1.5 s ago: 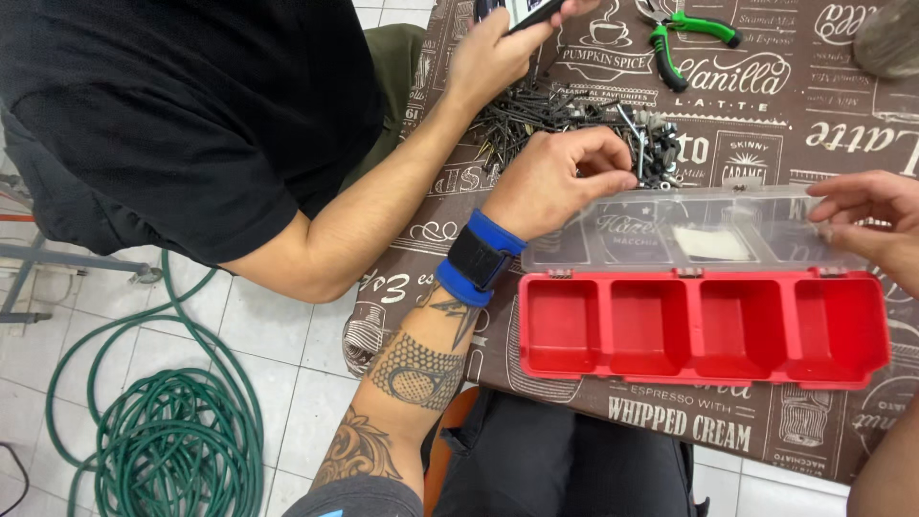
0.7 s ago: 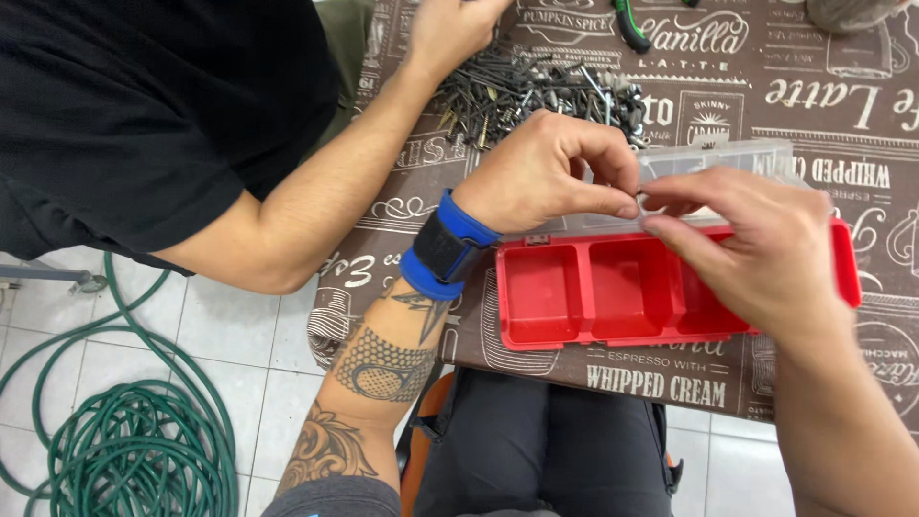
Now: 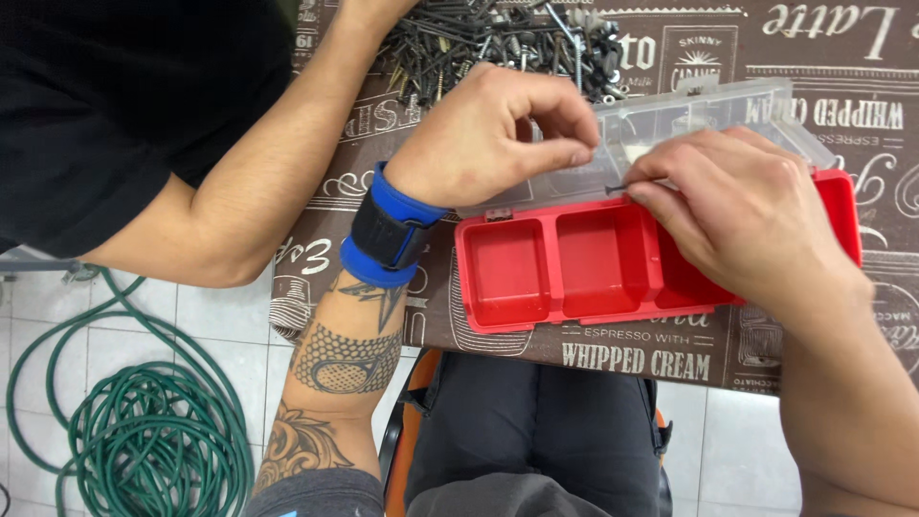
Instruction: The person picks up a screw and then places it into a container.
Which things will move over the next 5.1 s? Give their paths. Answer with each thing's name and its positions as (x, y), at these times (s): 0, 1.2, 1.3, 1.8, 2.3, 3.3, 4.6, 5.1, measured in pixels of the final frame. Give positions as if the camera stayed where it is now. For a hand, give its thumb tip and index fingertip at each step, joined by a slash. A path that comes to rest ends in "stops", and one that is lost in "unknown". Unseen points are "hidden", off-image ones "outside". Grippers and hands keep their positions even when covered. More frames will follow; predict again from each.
thin dark screw: (617, 188) (623, 184) (631, 192) (627, 215) (629, 202) (628, 208) (793, 268) (778, 263)
left hand: (591, 159)/(594, 156) (608, 197)/(615, 199) (615, 204)/(628, 198) (615, 223)/(626, 219) (606, 222)/(614, 223) (619, 212)/(616, 214) (571, 80)/(542, 111) (513, 90)/(518, 82)
right hand: (636, 191)/(647, 183) (643, 175)/(661, 185) (651, 181)/(667, 193) (637, 206)/(643, 221) (642, 213)/(649, 199) (633, 211)/(643, 213) (794, 262)/(820, 284) (722, 180)/(726, 172)

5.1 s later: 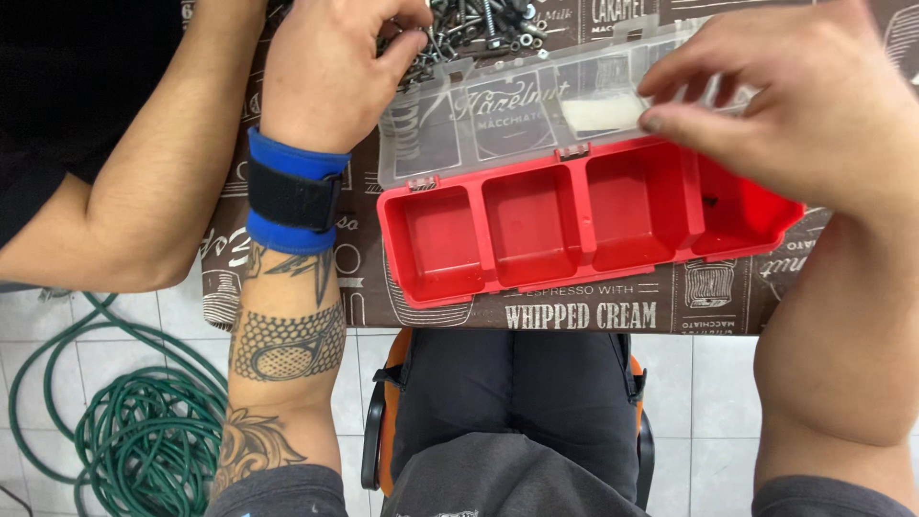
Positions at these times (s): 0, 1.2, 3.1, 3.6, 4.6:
left hand: (416, 39)/(419, 29) (393, 37)/(424, 34) (441, 41)/(450, 31) (446, 41)/(454, 37) (531, 194)/(543, 176)
right hand: (646, 116)/(649, 105) (620, 136)/(626, 119) (609, 150)/(610, 118) unknown

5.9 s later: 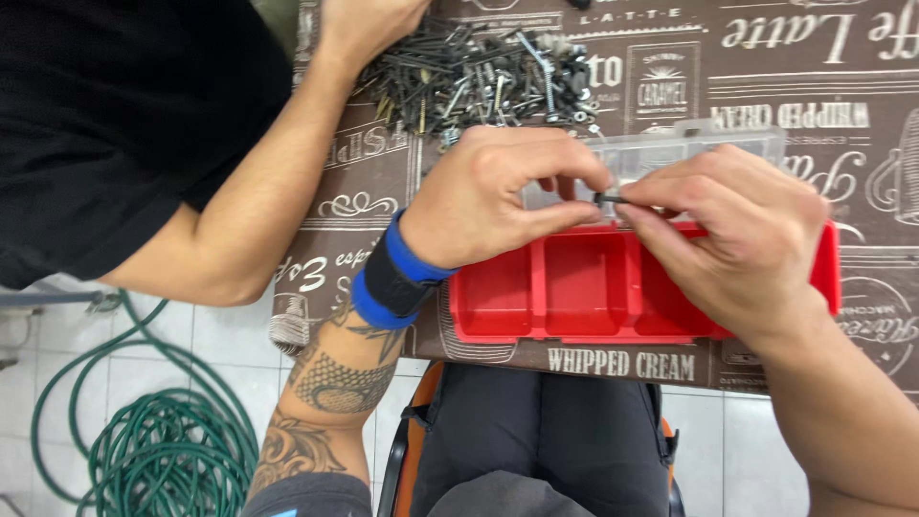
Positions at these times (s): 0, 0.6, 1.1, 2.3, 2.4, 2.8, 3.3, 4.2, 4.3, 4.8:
short black wide-head screw: (610, 198) (608, 205) (655, 260) (641, 274) stops
long silver screw: hidden hidden hidden (564, 198) (571, 206) (578, 206) (585, 224) (597, 190) (595, 186) (620, 187)
short silver screw: hidden hidden hidden (592, 190) (597, 203) (598, 211) (611, 214) (617, 206) (615, 207) (643, 190)
left hand: (608, 219)/(605, 198) (603, 212)/(600, 204) (541, 109)/(524, 131) (591, 190)/(597, 154) (599, 204)/(609, 166) (598, 210)/(607, 154) (609, 220)/(614, 154) (592, 198)/(587, 190) (591, 196)/(584, 189) (597, 218)/(592, 201)
right hand: (617, 192)/(632, 201) (619, 198)/(625, 205) (659, 260)/(707, 280) (601, 215)/(616, 201) (594, 219)/(611, 206) (593, 211)/(624, 209) (596, 202)/(606, 190) (613, 211)/(645, 218) (612, 209)/(642, 219) (632, 182)/(655, 199)

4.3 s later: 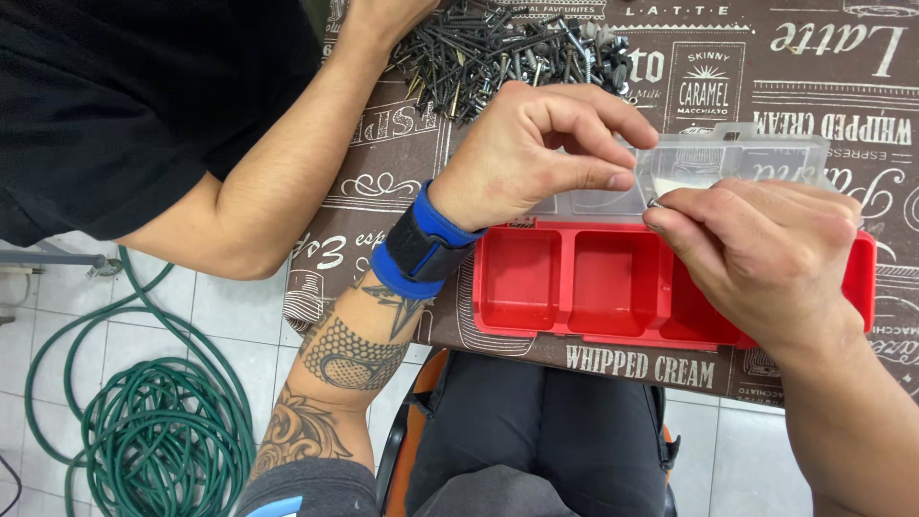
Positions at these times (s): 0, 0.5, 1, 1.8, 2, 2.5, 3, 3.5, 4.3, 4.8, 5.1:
long silver screw: (636, 181) (663, 183) (656, 194) (661, 202) (663, 196) (645, 219) (513, 240) (506, 279) stops
short silver screw: (653, 204) (687, 188) (691, 188) (691, 204) (738, 195) (686, 222) (695, 210) (703, 199) (650, 227) (608, 252) (587, 259)
left hand: (637, 190)/(630, 181) (638, 212)/(637, 195) (636, 235)/(649, 204) (639, 219)/(664, 219) (639, 211)/(660, 205) (640, 241)/(621, 232) (579, 242)/(547, 236) (621, 215)/(605, 217) (634, 237)/(629, 240) (591, 263)/(580, 267) (594, 158)/(581, 159)
right hand: (650, 206)/(680, 219) (674, 180)/(696, 199) (673, 191)/(695, 192) (679, 215)/(690, 193) (719, 202)/(729, 186) (676, 215)/(696, 220) outside/(902, 81) (697, 196)/(720, 189) (644, 237)/(653, 217) (650, 229)/(655, 216) (679, 209)/(682, 195)

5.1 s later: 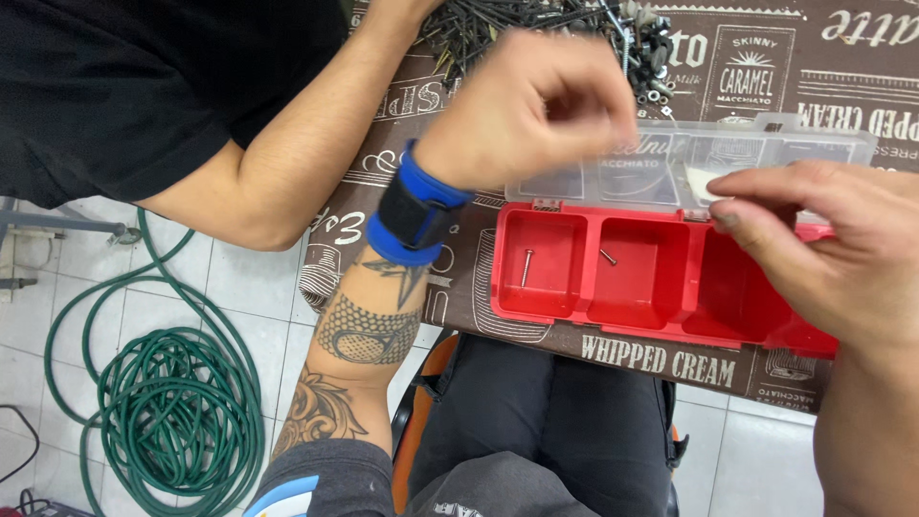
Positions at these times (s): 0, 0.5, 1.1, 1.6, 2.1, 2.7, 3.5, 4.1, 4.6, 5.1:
long black screw: hidden hidden hidden hidden (645, 201) (710, 202) (782, 249) (792, 284) hidden hidden
left hand: (635, 144)/(622, 144) (525, 76)/(563, 73) (515, 65)/(540, 64) (536, 46)/(556, 51) (682, 164)/(720, 117) (671, 222)/(694, 194) (664, 248)/(661, 235) (603, 72)/(586, 90) (540, 30)/(507, 74) (575, 83)/(564, 62)
right hand: (719, 203)/(723, 189) (716, 195)/(717, 181) (681, 206)/(689, 198) (677, 206)/(684, 201) (641, 217)/(655, 217) (752, 197)/(753, 201) (809, 222)/(796, 218) (844, 261)/(838, 289) (824, 174)/(825, 187) (789, 128)/(791, 134)

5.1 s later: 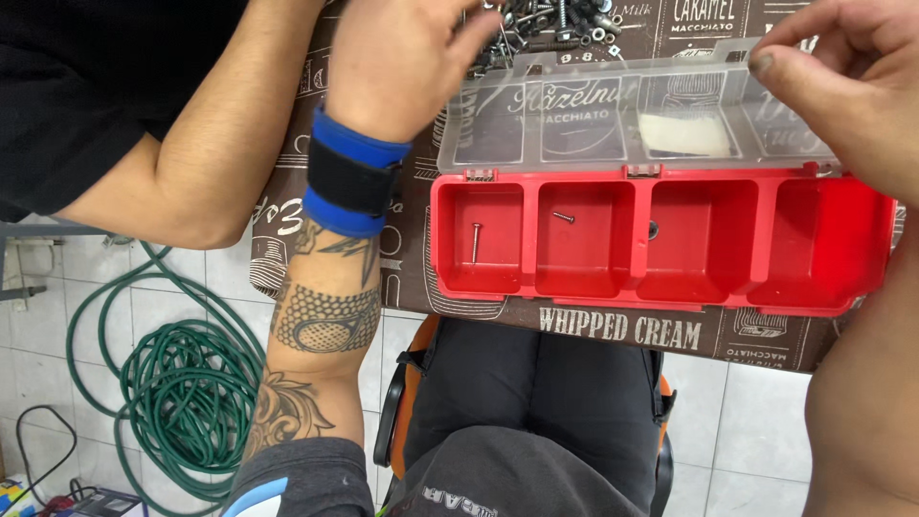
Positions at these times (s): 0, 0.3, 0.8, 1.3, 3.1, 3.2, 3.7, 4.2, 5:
medium silver screw: hidden hidden hidden (622, 125) (555, 248) stops
left hand: (510, 30)/(494, 5) (520, 37)/(509, 25) (512, 34)/(509, 37) (612, 116)/(607, 122) (530, 27)/(557, 1) (531, 27)/(566, 4) (507, 34)/(562, 20) (554, 54)/(552, 30) (568, 124)/(591, 116)
right hand: (758, 56)/(761, 62) (742, 72)/(745, 76) (723, 95)/(725, 97) (627, 179)/(655, 107) (681, 123)/(658, 139) (677, 122)/(658, 139) (643, 130)/(647, 147) (643, 134)/(640, 151) (665, 130)/(674, 68)

